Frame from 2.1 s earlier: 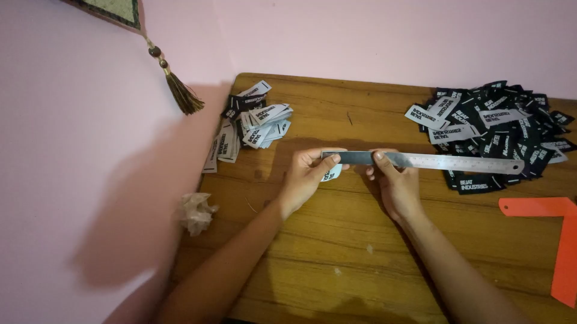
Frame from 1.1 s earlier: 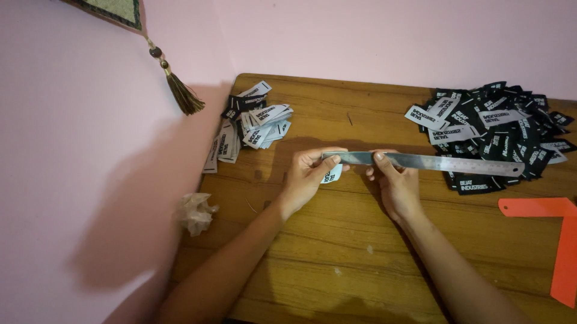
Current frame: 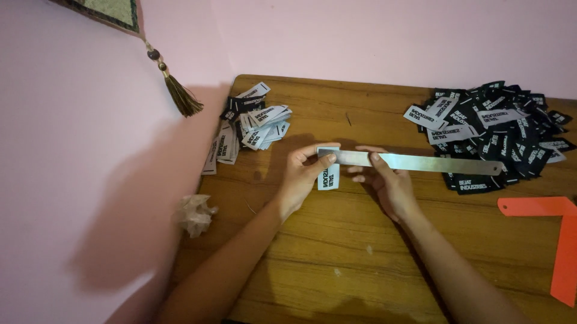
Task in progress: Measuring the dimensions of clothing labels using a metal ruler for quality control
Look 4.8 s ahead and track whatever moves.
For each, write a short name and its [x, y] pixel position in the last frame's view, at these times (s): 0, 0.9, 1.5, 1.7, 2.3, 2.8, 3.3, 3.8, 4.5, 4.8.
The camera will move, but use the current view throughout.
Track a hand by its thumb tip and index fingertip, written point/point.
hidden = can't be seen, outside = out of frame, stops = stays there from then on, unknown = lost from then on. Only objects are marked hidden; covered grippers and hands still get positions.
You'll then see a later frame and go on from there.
metal ruler: [411, 163] [415, 159] [418, 158] [420, 161] [420, 161] [423, 161] [422, 162] [424, 162] [430, 166] [467, 174]
white-backed clothing label: [328, 168] [341, 163] [344, 162] [345, 163] [346, 158] [346, 162] [347, 162] [347, 163] [344, 161] [383, 130]
left hand: [338, 156]/[338, 144] [338, 164]/[333, 140] [340, 165]/[336, 148] [337, 164]/[334, 145] [338, 157]/[329, 138] [339, 156]/[332, 144] [338, 155]/[332, 143] [338, 156]/[332, 144] [335, 156]/[328, 139] [327, 151]/[323, 135]
right hand: [371, 156]/[358, 149] [367, 157]/[362, 144] [366, 157]/[367, 141] [365, 160]/[363, 146] [368, 158]/[375, 145] [365, 158]/[371, 146] [367, 158]/[371, 147] [369, 156]/[369, 148] [365, 157]/[370, 146] [422, 134]/[424, 128]

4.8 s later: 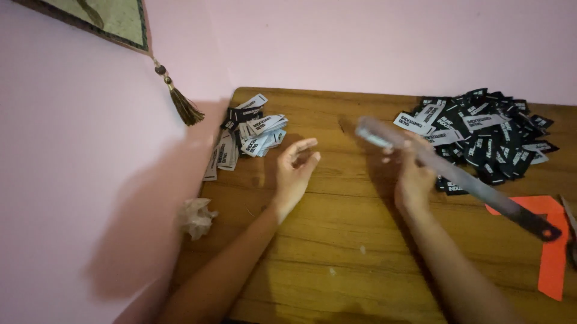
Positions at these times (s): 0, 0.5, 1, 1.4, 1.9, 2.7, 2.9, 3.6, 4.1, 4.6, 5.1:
metal ruler: [451, 174] [489, 189] [441, 172] [437, 170] [438, 169] [440, 172] [439, 170] [438, 170] [443, 162] [442, 162] [430, 175]
white-backed clothing label: [375, 137] [436, 122] stops
small pile of black and white labels: [249, 134] [249, 134] [251, 132] [251, 136] [251, 136] [249, 138] [250, 137] [258, 141] [261, 145] stops
left hand: [320, 156]/[316, 140] [285, 138]/[293, 132] [265, 141]/[262, 126] [264, 142]/[262, 131] [268, 142]/[265, 124] [265, 133]/[266, 124] [263, 135]/[265, 128] [278, 137]/[270, 135] [292, 156]/[274, 134] [263, 236]/[257, 226] [230, 321]/[220, 287]
right hand: [408, 138]/[409, 132] [471, 137]/[467, 129] [399, 149]/[389, 137] [393, 149]/[382, 141] [391, 150]/[380, 142] [391, 151]/[381, 143] [391, 150]/[382, 143] [391, 151]/[381, 143] [393, 145]/[384, 138] [403, 144]/[392, 141] [400, 156]/[398, 161]

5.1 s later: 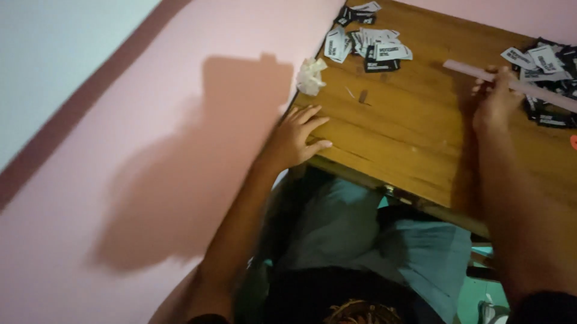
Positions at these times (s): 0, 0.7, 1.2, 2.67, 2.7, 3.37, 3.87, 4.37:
metal ruler: [527, 88] [517, 105] [510, 102] [495, 98] [496, 99] [477, 91] [471, 98] [464, 106]
left hand: [330, 144]/[327, 119] [315, 171]/[330, 122] [300, 142]/[322, 112] [304, 135]/[320, 113] [302, 138]/[321, 113] [301, 141]/[317, 117] [306, 137]/[321, 112] [313, 144]/[320, 113]
right hand: [505, 66]/[500, 71] [501, 83]/[488, 86] [496, 83]/[484, 87] [475, 87]/[478, 86] [473, 87]/[478, 86] [471, 93]/[478, 86] unknown

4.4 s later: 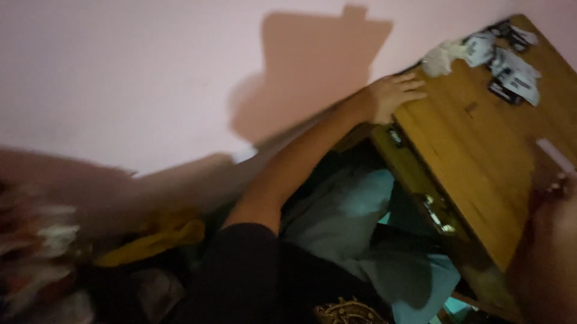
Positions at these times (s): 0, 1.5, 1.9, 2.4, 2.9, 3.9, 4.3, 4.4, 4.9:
metal ruler: [566, 167] outside [533, 221] outside outside outside outside outside outside
small pile of black and white labels: [505, 63] [541, 81] [541, 99] [563, 91] [542, 108] [563, 96] [574, 90] [560, 92] [574, 81]
left hand: [396, 118]/[428, 94] [541, 94]/[540, 63] [565, 47]/[555, 12] outside/[574, 51] [535, 107]/[540, 91] [561, 114]/[575, 111] outside [557, 142]/[570, 129] outside
right hand: [570, 166]/[558, 147] outside outside [573, 181]/[576, 178] outside outside outside outside outside

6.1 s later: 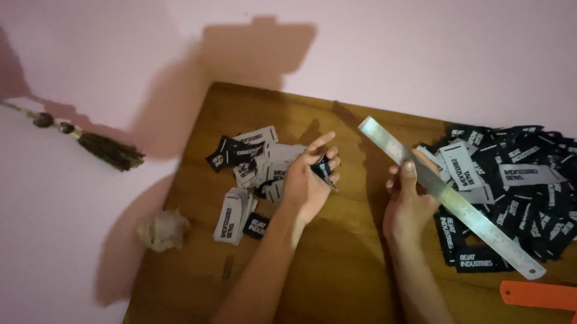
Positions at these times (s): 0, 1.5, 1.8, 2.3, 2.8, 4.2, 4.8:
metal ruler: [449, 196] [450, 189] [458, 195] [452, 189] [438, 181] stops
white-backed clothing label: [324, 173] [331, 174] [342, 173] [334, 170] [340, 171] [336, 173] [336, 174]
left hand: [320, 159]/[332, 135] [341, 169]/[332, 153] [340, 170]/[337, 156] [328, 161]/[330, 151] [342, 167]/[339, 155] [337, 169]/[333, 154] [338, 169]/[334, 154]
right hand: [411, 159]/[417, 151] [399, 166]/[388, 162] [411, 166]/[400, 161] [402, 164]/[390, 159] [393, 164]/[385, 158] [388, 164]/[381, 161] [386, 163]/[381, 161]

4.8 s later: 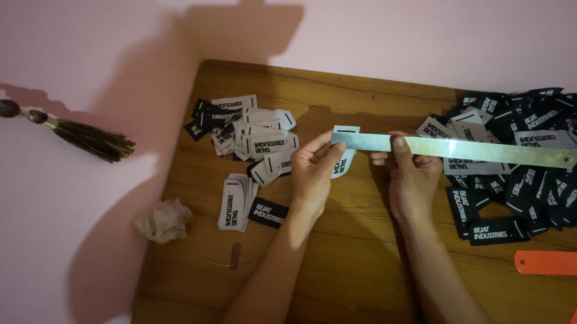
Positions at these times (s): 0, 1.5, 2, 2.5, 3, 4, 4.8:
white-backed clothing label: [343, 151] [340, 138] [351, 140] [359, 142] stops
right hand: [398, 136]/[391, 134] [397, 137]/[392, 135] [397, 137]/[396, 127] [396, 137]/[398, 129] stops

